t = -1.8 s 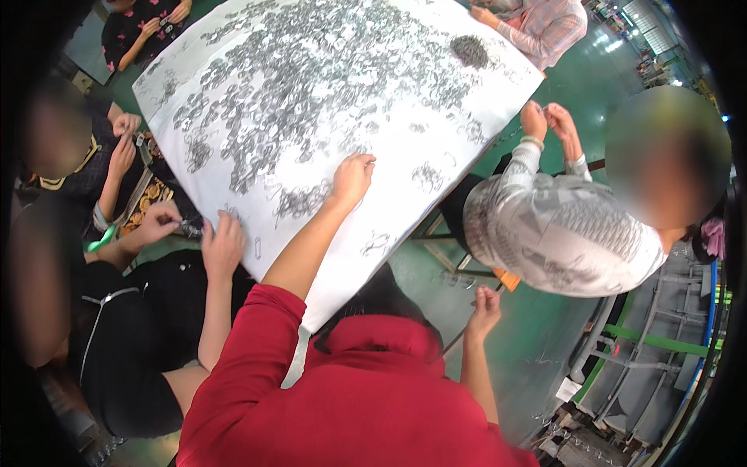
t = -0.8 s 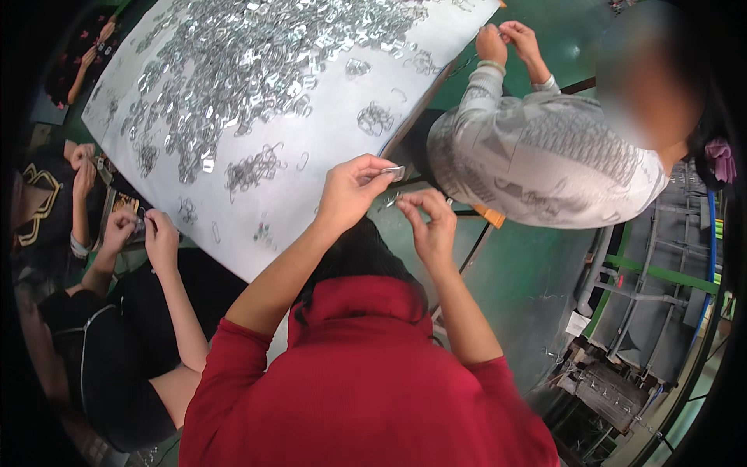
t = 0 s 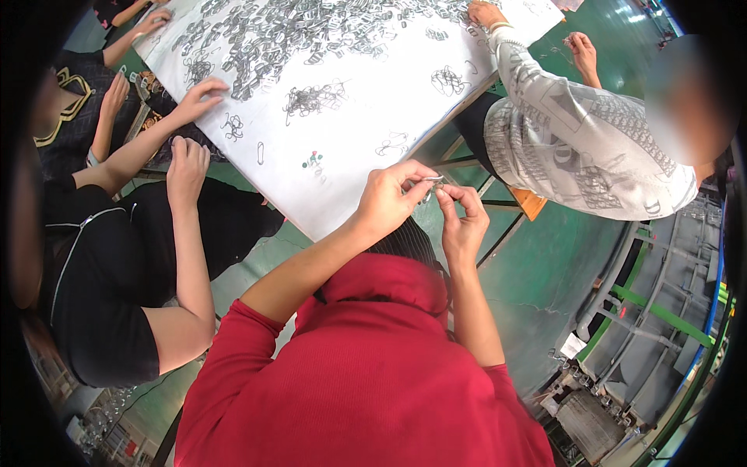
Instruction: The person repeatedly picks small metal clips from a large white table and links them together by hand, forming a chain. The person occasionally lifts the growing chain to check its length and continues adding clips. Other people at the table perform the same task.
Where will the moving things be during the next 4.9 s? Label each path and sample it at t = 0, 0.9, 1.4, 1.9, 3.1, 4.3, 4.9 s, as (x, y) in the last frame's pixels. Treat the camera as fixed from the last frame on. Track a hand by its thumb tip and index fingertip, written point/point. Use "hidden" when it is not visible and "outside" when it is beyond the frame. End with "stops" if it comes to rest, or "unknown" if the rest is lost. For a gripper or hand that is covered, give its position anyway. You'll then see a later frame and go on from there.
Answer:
chain of linked metal clips: (428, 193) (402, 178) (412, 181) (437, 176) (425, 175) (430, 179) (390, 176)
flat silver metal clip: (433, 179) (417, 189) (411, 176) (437, 172) hidden hidden hidden
flat silver metal clip: hidden hidden hidden hidden hidden (431, 173) (417, 188)
thin wire hook: hidden hidden (428, 141) (447, 170) hidden hidden hidden
left hand: (428, 184)/(432, 177) (410, 194)/(415, 185) (409, 181)/(411, 172) (430, 177)/(430, 171) (381, 59)/(372, 49) (422, 181)/(423, 176) (414, 194)/(415, 186)
right hand: (438, 193)/(443, 192) (379, 106)/(377, 102) (429, 144)/(429, 148) (447, 171)/(450, 171) (442, 182)/(447, 179) (434, 189)/(439, 183) (348, 87)/(351, 83)

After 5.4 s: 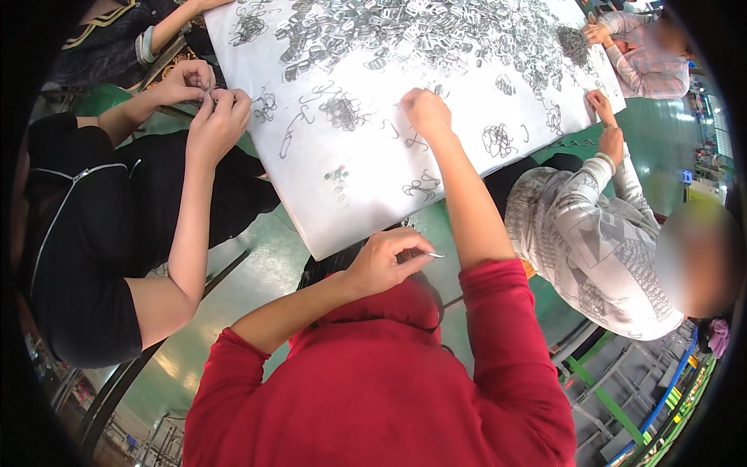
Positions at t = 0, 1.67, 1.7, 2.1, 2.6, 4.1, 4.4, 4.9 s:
chain of linked metal clips: (407, 231) (459, 248) (462, 247) (476, 242) (470, 227) (431, 242) (428, 242) (450, 249)
flat silver metal clip: (435, 256) (458, 242) (460, 241) (477, 240) hidden hidden hidden hidden
thin wire hook: hidden hidden hidden hidden hidden hidden (424, 140) (470, 239)
left hand: (427, 258)/(428, 253) (448, 244)/(453, 238) (449, 243)/(454, 236) (465, 236)/(471, 229) (441, 96)/(437, 79) (438, 245)/(442, 240) (434, 245)/(440, 239) (440, 247)/(444, 241)
right hand: (405, 109)/(404, 107) (467, 252)/(471, 251) (469, 251)/(473, 249) (482, 247)/(489, 244) (475, 253)/(484, 249) (425, 137)/(424, 133) (430, 143)/(429, 139) (465, 251)/(466, 248)

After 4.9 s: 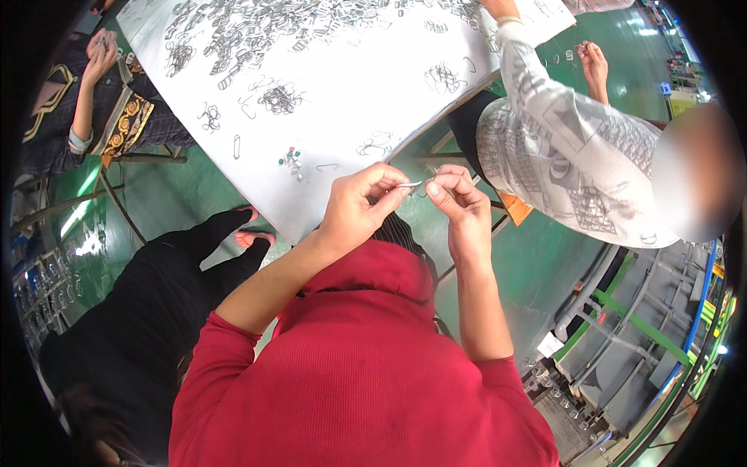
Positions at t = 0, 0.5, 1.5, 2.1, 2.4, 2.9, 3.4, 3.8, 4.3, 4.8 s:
chain of linked metal clips: (413, 190) (424, 166) (397, 173) (407, 180) (398, 171) (404, 159) (419, 162) (415, 159) (415, 152) (400, 171)
flat silver metal clip: hidden hidden (396, 142) (411, 169) (405, 176) (403, 169) (418, 153) hidden hidden hidden
left hand: (402, 191)/(404, 184) (380, 99)/(379, 95) (399, 147)/(398, 131) (403, 170)/(400, 163) (395, 181)/(395, 176) (396, 175)/(397, 161) (406, 159)/(406, 152) (365, 75)/(363, 71) (343, 59)/(338, 52) (347, 101)/(345, 86)
right hand: (428, 186)/(430, 184) (440, 188)/(447, 182) (409, 183)/(416, 178) (413, 185)/(420, 176) (376, 112)/(375, 107) (387, 112)/(387, 110) (428, 157)/(430, 156) (435, 170)/(442, 166) (427, 174)/(435, 167) (414, 182)/(422, 176)

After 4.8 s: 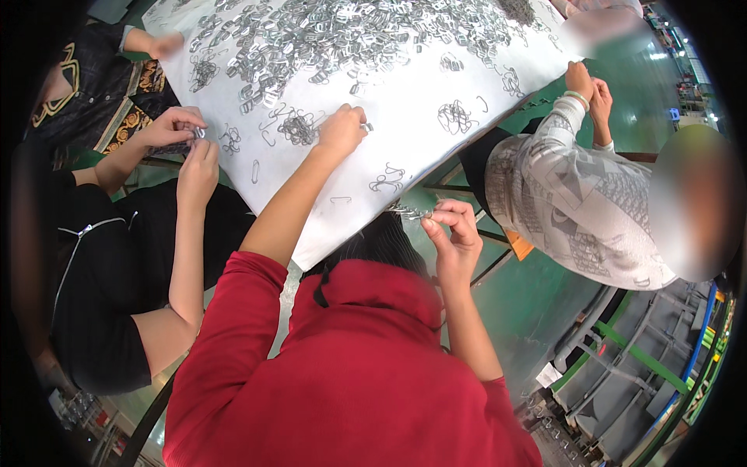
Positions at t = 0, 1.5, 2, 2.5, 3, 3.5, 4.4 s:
chain of linked metal clips: (409, 212) (398, 234) (398, 235) (391, 235) (393, 234) (425, 212) (436, 197)
flat silver metal clip: (368, 126) hidden hidden hidden hidden (427, 210) hidden
left hand: (362, 135)/(361, 119) (425, 244)/(426, 240) (427, 243)/(426, 237) (422, 242)/(421, 236) (422, 239)/(421, 231) (420, 217)/(420, 213) (412, 169)/(411, 158)
right hand: (421, 224)/(429, 218) (329, 89)/(332, 85) (332, 87)/(332, 85) (339, 93)/(332, 84) (367, 125)/(369, 124) (459, 212)/(461, 213) (456, 212)/(461, 210)

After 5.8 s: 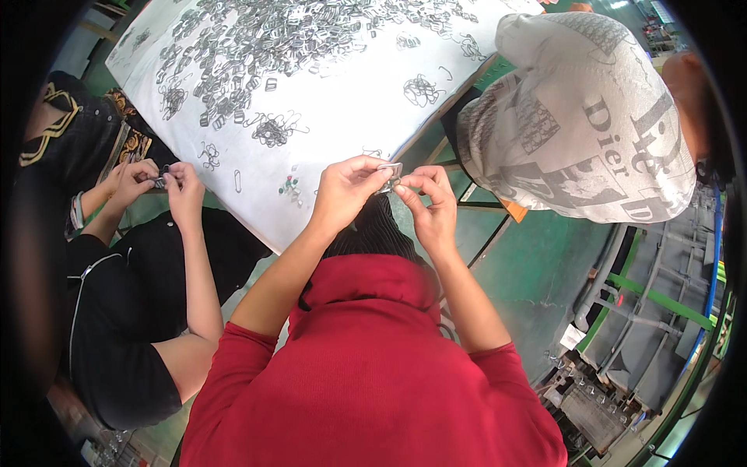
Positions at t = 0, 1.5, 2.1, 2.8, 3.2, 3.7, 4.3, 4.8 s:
chain of linked metal clips: (390, 184) (364, 200) (379, 180) (376, 167) (376, 179) (370, 200) (339, 191) (359, 182)
flat silver metal clip: (390, 170) (364, 195) hidden hidden hidden hidden hidden hidden
flat silver metal clip: hidden hidden hidden (343, 92) (377, 162) (369, 197) (377, 195) (370, 196)
left hand: (387, 174)/(390, 168) (361, 201)/(365, 193) (364, 171)/(364, 167) (347, 94)/(346, 93) (372, 166)/(377, 159) (365, 205)/(368, 198) (375, 202)/(377, 194) (368, 202)/(371, 196)
right hand: (397, 191)/(401, 184) (361, 133)/(360, 134) (388, 183)/(393, 179) (391, 181)/(394, 174) (380, 184)/(386, 178) (374, 153)/(371, 147) (320, 128)/(320, 127) (321, 134)/(323, 130)

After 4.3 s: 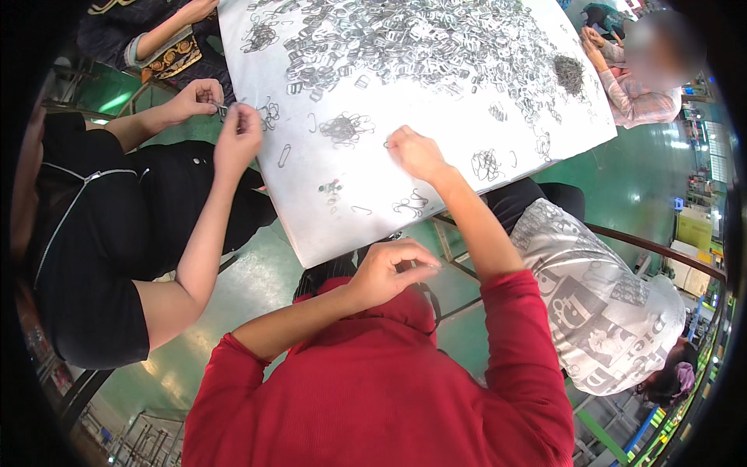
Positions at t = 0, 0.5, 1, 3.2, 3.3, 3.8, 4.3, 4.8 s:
chain of linked metal clips: (397, 241) (422, 243) (442, 251) hidden (462, 260) (480, 268) (497, 276) (510, 272)
flat silver metal clip: (433, 266) (424, 262) (442, 246) hidden hidden hidden hidden hidden
thin wire hook: hidden hidden hidden hidden hidden (417, 129) (519, 255) (527, 263)
left hand: (427, 272)/(434, 266) (420, 266)/(425, 263) (432, 247)/(437, 242) (489, 292)/(497, 287) (487, 301)/(492, 294) (483, 293)/(488, 287) (489, 274)/(493, 269) (501, 258)/(503, 251)
right hand: (394, 148)/(394, 146) (390, 151)/(392, 148) (475, 260)/(471, 256) (465, 190)/(464, 180) (417, 143)/(417, 138) (424, 132)/(423, 132) (518, 269)/(516, 268) (517, 279)/(522, 278)

